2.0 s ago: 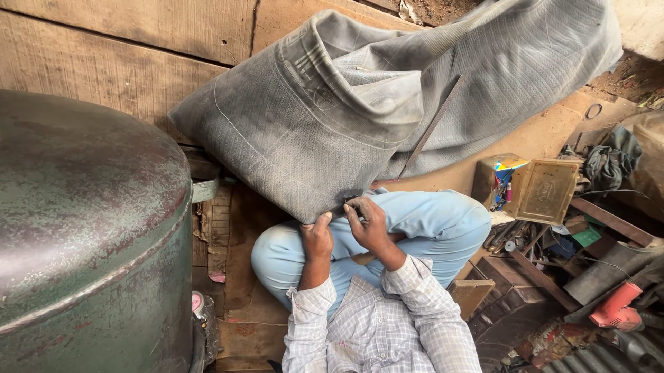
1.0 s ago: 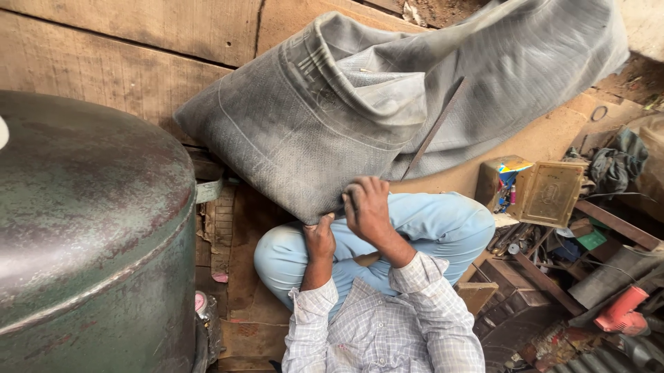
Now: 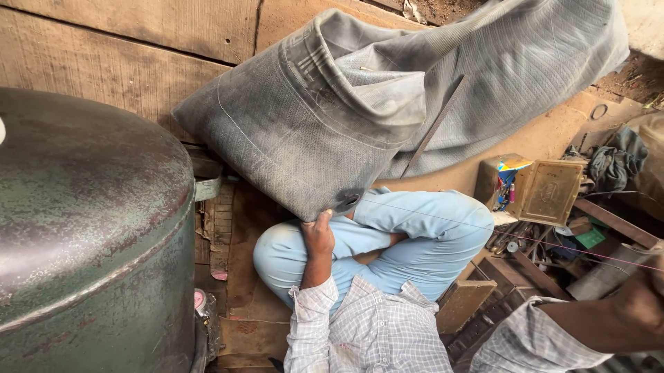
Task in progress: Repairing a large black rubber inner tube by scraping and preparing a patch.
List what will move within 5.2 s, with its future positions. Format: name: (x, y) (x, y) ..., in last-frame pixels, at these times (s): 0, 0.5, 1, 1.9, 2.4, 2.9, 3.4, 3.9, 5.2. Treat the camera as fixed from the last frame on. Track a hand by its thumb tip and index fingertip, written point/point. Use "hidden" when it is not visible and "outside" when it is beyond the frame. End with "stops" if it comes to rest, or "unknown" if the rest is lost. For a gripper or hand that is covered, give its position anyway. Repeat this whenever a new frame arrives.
sewing needle with pink thread: (508, 230) (436, 217) (365, 192) (360, 190) (361, 189) (358, 191) (355, 194) (356, 192) (364, 189)
left hand: (329, 212)/(322, 196) (331, 211)/(331, 202) (329, 213)/(328, 202) (328, 212)/(330, 210) (329, 213)/(330, 212) (328, 211)/(327, 203) (327, 212)/(326, 203) (327, 211)/(327, 203) (332, 213)/(333, 212)
right hand: (658, 267)/(643, 282) (517, 237)/(516, 235) (374, 198)/(373, 192) (362, 204)/(355, 193) (360, 207)/(353, 193) (354, 199)/(352, 193) (353, 198)/(352, 194) (352, 202)/(350, 197) (351, 213)/(342, 197)

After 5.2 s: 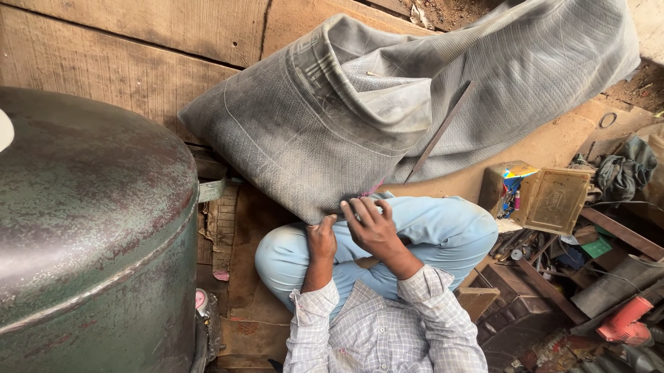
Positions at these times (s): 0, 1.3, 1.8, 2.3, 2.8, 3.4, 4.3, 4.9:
sewing needle with pink thread: (367, 194) (364, 196) (344, 215) (343, 215) (342, 214) (357, 205) (354, 208) (350, 207)
left hand: (335, 217)/(336, 215) (336, 217)/(337, 217) (337, 219)/(326, 200) (350, 224)/(336, 207) (326, 212)/(330, 205) stops
right hand: (354, 218)/(346, 202) (348, 219)/(347, 212) outside/(284, 365) unknown

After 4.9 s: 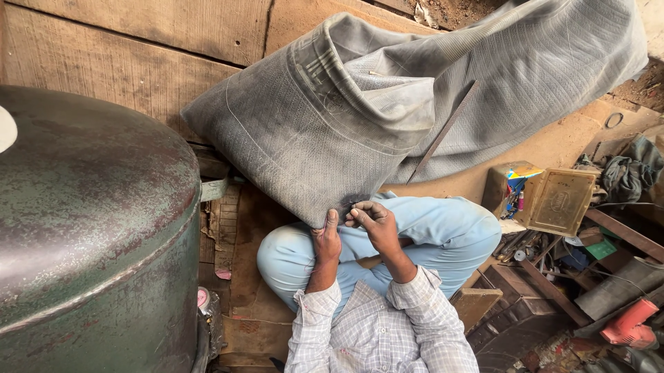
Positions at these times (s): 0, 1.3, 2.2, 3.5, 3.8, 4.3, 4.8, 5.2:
sewing needle with pink thread: (352, 207) (349, 209) (349, 209) hidden (350, 206) (428, 205) (360, 202) (397, 200)
right hand: (356, 212)/(353, 208) (351, 211)/(351, 207) (353, 206)/(351, 205) (352, 200)/(355, 197) (368, 196)/(367, 195) (559, 205)/(546, 204) (365, 209)/(366, 196) (434, 213)/(431, 206)

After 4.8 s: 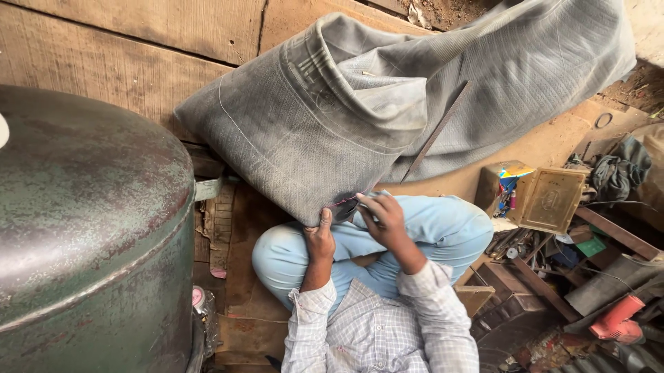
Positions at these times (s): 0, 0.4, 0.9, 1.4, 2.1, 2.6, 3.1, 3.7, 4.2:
sewing needle with pink thread: (353, 201) (389, 199) (425, 217) (414, 212) (415, 215) (426, 222) (467, 240) (477, 225) (491, 234)
left hand: (326, 210)/(324, 200) (326, 209)/(325, 198) (322, 207)/(324, 199) (316, 209)/(312, 197) (336, 223)/(334, 220) (341, 225)/(338, 222) (343, 213)/(341, 205) (353, 204)/(355, 192) (359, 209)/(359, 195)
right hand: (358, 208)/(359, 194) (426, 211)/(423, 205) (552, 241)/(546, 233) (535, 228)/(528, 222) (527, 220)/(518, 216) (546, 228)/(537, 225) (611, 279)/(603, 272) (590, 268)/(585, 260) (604, 269)/(603, 260)

